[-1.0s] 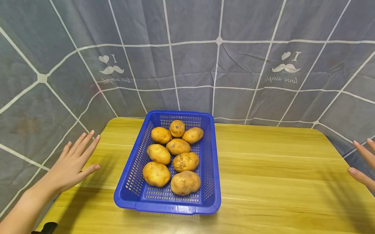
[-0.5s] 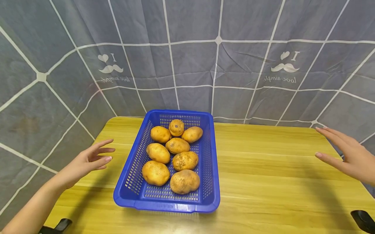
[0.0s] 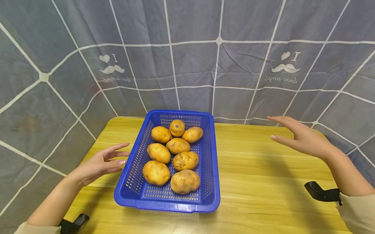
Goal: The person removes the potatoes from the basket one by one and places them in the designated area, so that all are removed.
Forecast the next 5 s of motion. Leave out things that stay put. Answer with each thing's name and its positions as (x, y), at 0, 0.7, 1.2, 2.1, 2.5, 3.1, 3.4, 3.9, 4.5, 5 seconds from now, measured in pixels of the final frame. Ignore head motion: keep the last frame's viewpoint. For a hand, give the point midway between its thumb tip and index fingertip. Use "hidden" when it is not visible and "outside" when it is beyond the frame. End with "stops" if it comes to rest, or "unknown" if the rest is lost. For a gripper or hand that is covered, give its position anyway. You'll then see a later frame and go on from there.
left hand: (124, 153) (131, 154) stops
right hand: (268, 129) (229, 118) (210, 113) (182, 115) (172, 117) (167, 123) stops

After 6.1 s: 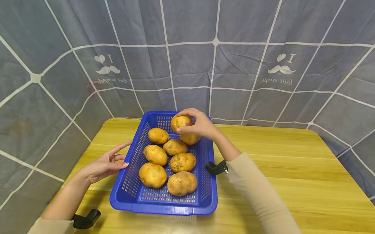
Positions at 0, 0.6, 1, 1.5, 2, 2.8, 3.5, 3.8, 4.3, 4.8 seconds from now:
yellow-brown potato with dark spot: (181, 124) (191, 122) (199, 120) (213, 117) (226, 122) (231, 132) (230, 136) (230, 136) (228, 133) (226, 129)
right hand: (175, 123) (186, 121) (194, 118) (209, 116) (222, 120) (227, 131) (228, 132) (229, 132) (230, 132) (228, 129)

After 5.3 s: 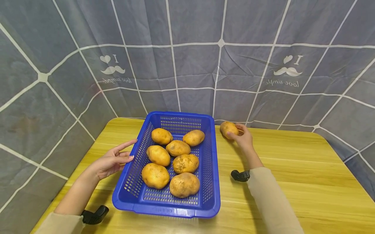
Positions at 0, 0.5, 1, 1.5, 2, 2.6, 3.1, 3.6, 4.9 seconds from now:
right hand: (231, 129) (236, 126) (235, 124) (225, 130) (213, 131) (194, 126) (185, 122) (182, 123) (168, 124)

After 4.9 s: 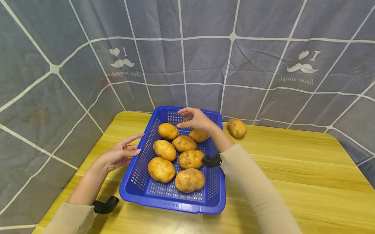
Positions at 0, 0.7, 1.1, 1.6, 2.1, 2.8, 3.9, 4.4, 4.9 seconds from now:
smooth golden potato: (168, 131) (168, 131) (168, 131) (168, 131) (167, 131) (166, 130) (165, 124) (167, 123) (169, 124)
right hand: (176, 119) (167, 122) (164, 124) (162, 128) (161, 130) (161, 128) (160, 122) (161, 120) (163, 123)

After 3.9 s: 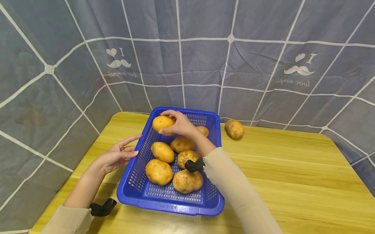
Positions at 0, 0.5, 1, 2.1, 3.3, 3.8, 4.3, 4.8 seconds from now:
smooth golden potato: (163, 125) (166, 124) (168, 125) (189, 131) (223, 132) (234, 135) (242, 138) (251, 142)
right hand: (158, 123) (160, 121) (162, 124) (183, 130) (217, 129) (229, 132) (238, 134) (247, 138)

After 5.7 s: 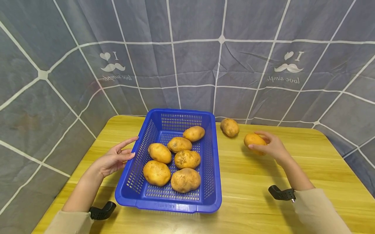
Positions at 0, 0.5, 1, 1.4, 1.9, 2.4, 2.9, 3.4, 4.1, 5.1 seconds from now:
smooth golden potato: (255, 144) (256, 143) (255, 138) (253, 132) (250, 128) (247, 126) stops
right hand: (251, 139) (252, 138) (252, 132) (250, 127) (248, 123) (245, 121) (245, 121) (247, 122) (247, 123) (228, 139)

